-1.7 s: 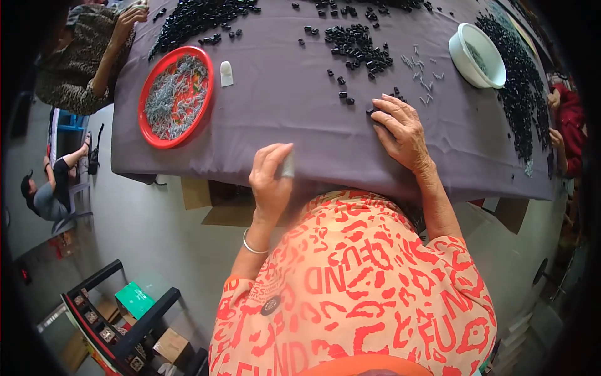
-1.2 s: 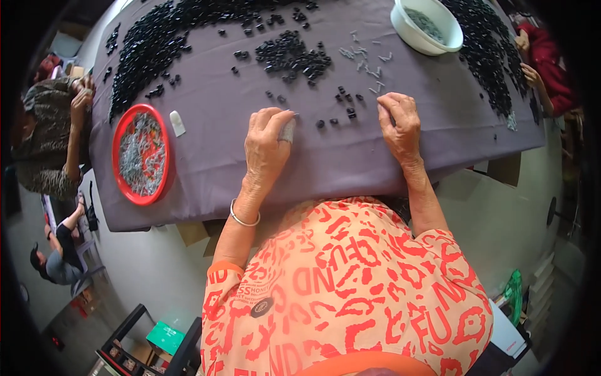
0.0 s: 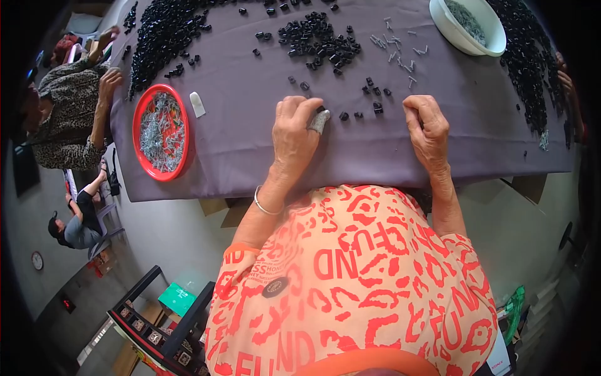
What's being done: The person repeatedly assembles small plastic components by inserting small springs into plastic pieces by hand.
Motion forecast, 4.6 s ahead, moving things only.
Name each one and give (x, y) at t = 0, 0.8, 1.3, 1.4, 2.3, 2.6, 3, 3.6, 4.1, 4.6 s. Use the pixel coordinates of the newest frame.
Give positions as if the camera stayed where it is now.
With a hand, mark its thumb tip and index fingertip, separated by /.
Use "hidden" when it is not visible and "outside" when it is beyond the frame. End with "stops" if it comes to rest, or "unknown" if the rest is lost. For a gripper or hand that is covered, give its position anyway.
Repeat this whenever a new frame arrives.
small black plastic piece: (358, 115) (337, 124) (324, 130) (325, 130) (339, 135) (342, 143) (336, 147) stops
small metal spring: hidden hidden hidden hidden (359, 134) (346, 142) (340, 148) stops
left hand: (322, 117)/(321, 104) (359, 125)/(358, 112) (314, 138)/(312, 123) (314, 138)/(312, 122) (327, 135)/(330, 129) (332, 146)/(335, 138) (330, 152)/(329, 143) stops

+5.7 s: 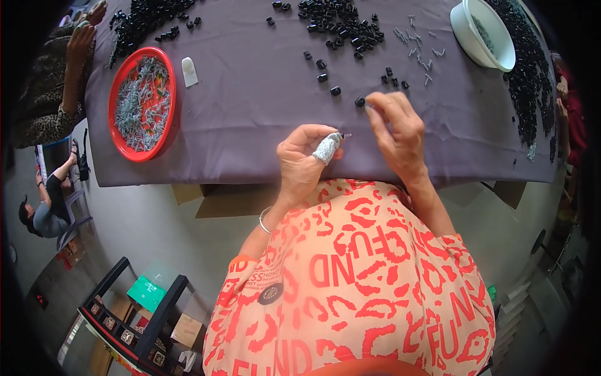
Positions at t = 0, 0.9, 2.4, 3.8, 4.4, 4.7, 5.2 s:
small black plastic piece: (342, 136) (340, 130) (356, 143) (345, 136) (348, 139) stops
black plastic cap: (360, 102) (362, 123) (371, 142) (374, 129) (364, 135) (363, 137) (359, 138)
small metal spring: (347, 135) (347, 128) (360, 143) (351, 136) (355, 137) (355, 138) hidden
left hand: (334, 141)/(333, 132) (332, 136)/(331, 127) (350, 152)/(346, 141) (339, 143)/(336, 135) (342, 147)/(339, 138) stops
right hand: (367, 113)/(368, 100) (367, 129)/(364, 115) (375, 145)/(372, 135) (377, 129)/(376, 121) (369, 139)/(367, 127) (369, 140)/(368, 129) (366, 143)/(363, 133)

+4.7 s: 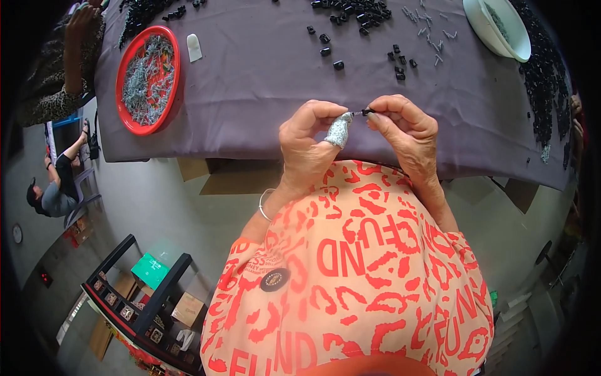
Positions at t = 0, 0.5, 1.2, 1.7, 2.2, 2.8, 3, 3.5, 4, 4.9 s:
small black plastic piece: (352, 114) (356, 115) (357, 117) (350, 119) (342, 113) (340, 104) (340, 102) (338, 96) hidden hidden
black plastic cap: (366, 112) (362, 114) (360, 118) (354, 119) (345, 113) (343, 105) (343, 103) (342, 96) hidden hidden
left hand: (345, 123)/(340, 113) (348, 125)/(344, 112) (342, 127)/(350, 113) (335, 129)/(342, 115) (332, 123)/(338, 110) (336, 101)/(337, 82) (329, 92)/(328, 80) (330, 97)/(334, 91) stops
right hand: (373, 117)/(372, 105) (370, 120)/(367, 109) (367, 123)/(364, 114) (362, 123)/(358, 116) (352, 116)/(349, 108) (350, 100)/(351, 92) stops

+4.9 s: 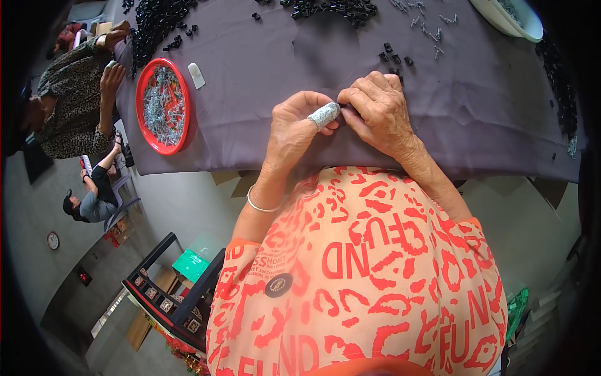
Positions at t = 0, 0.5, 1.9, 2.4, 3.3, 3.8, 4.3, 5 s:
left hand: (332, 108)/(332, 103) (336, 103)/(336, 101) (318, 119)/(325, 113) (331, 119)/(332, 110) (334, 126)/(337, 111) (344, 112)/(351, 110) (348, 116)/(352, 115) (341, 100)/(345, 90)
right hand: (348, 108)/(347, 101) (349, 106)/(347, 99) (351, 115)/(344, 105) (351, 114)/(347, 103) (363, 116)/(354, 109) (360, 115)/(347, 101) (363, 123)/(351, 106) (311, 138)/(295, 115)

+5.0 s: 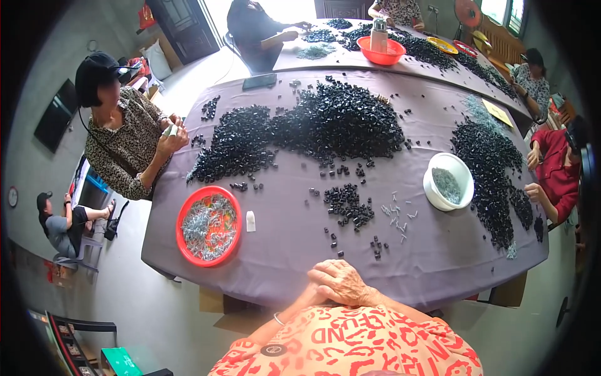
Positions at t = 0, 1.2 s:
right hand: (319, 290)/(312, 273) (338, 272)/(336, 248)

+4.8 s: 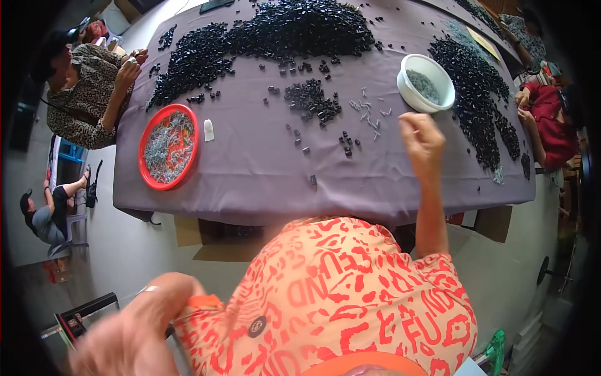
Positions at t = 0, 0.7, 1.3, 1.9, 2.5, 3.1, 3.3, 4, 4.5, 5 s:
black plastic cap: (298, 142) (298, 142) (298, 142) hidden hidden (303, 143) (312, 148) (317, 169) stops
small metal spring: hidden hidden hidden hidden hidden hidden (338, 145) (329, 164) (319, 167) (318, 168)
left hand: outside/(102, 362) (291, 186)/(288, 177) (287, 174)/(286, 170) (297, 150)/(297, 143) (291, 150)/(290, 143) (290, 143)/(297, 135) (301, 154)/(306, 142) (306, 171)/(312, 162) stops
right hand: (406, 125)/(403, 119) (373, 130)/(375, 127) (381, 137)/(380, 132) (382, 137)/(381, 132) (372, 129)/(373, 127) (355, 140)/(355, 136) (344, 148)/(342, 143) (333, 166)/(333, 160) (324, 172)/(325, 168) (323, 173)/(323, 169)

